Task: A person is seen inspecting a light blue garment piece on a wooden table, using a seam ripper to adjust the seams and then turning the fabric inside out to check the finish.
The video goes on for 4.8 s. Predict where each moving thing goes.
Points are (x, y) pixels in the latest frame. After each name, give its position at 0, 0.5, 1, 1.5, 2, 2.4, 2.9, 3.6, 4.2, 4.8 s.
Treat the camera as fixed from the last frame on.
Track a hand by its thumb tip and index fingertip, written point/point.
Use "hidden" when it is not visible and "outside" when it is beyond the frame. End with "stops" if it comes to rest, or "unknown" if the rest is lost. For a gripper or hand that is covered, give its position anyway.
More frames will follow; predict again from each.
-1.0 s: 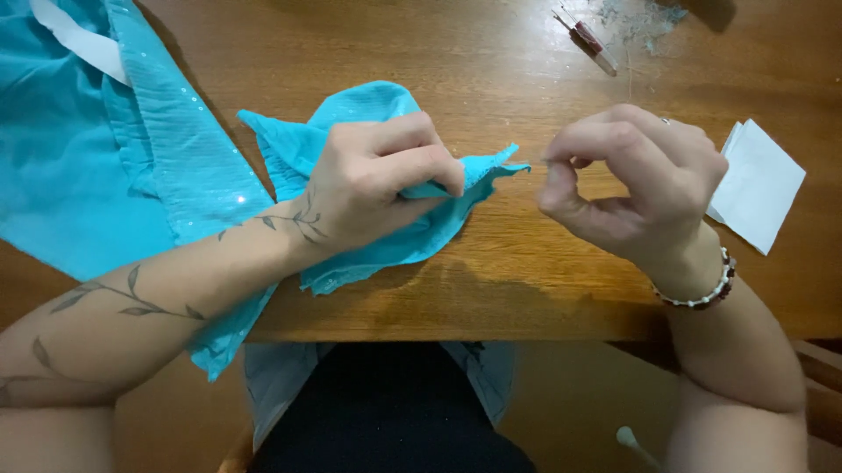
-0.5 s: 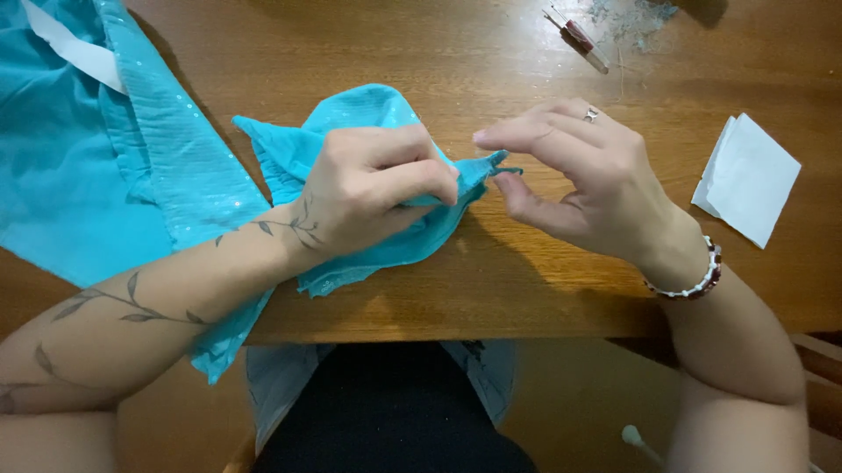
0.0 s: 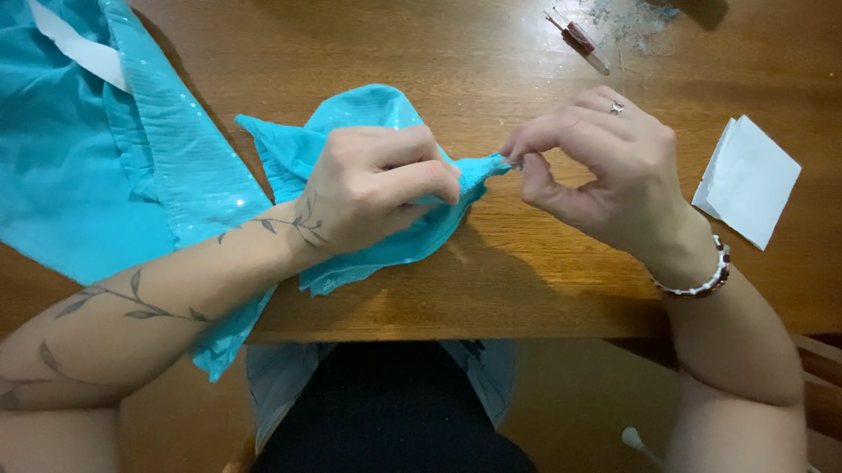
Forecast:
plain turquoise fabric piece: (392, 221) (395, 221) (410, 202) (417, 179) (426, 127) (452, 100) (573, 14) (497, 192) (507, 197) (527, 213)
sequined light blue fabric piece: (368, 112) (371, 110) (345, 268) (382, 264) (382, 220) (382, 220) (382, 220) (382, 220) (284, 36) (364, 169)
left hand: (456, 171)/(445, 197) (457, 174)/(452, 188) (448, 157)/(441, 127) (449, 119)/(427, 98) (465, 117)/(458, 91) (381, 36)/outside (224, 6)/(245, 13) (408, 108)/(391, 30) outside (360, 147)/(462, 141)
right hand: (530, 143)/(516, 159) (567, 122)/(551, 135) (624, 57)/(644, 5) (509, 145)/(512, 145) (487, 133)/outside (588, 106)/(603, 110) (781, 151)/(782, 138) (462, 301)/(459, 184) (477, 270)/(467, 181) (415, 277)/(400, 139)

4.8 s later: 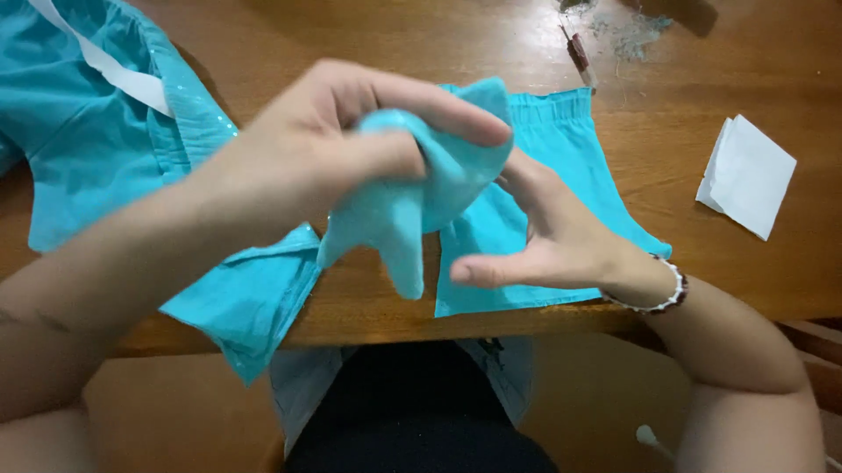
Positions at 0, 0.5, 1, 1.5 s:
sequined light blue fabric piece: (414, 177) (477, 207) (414, 180) (414, 180)
left hand: (410, 158)/(498, 149) (370, 214)/(399, 108) (357, 167)/(350, 73) (382, 201)/(386, 116)
right hand: (453, 274)/(433, 150) (607, 209)/(612, 177) (547, 94)/(556, 34) (648, 268)/(669, 237)

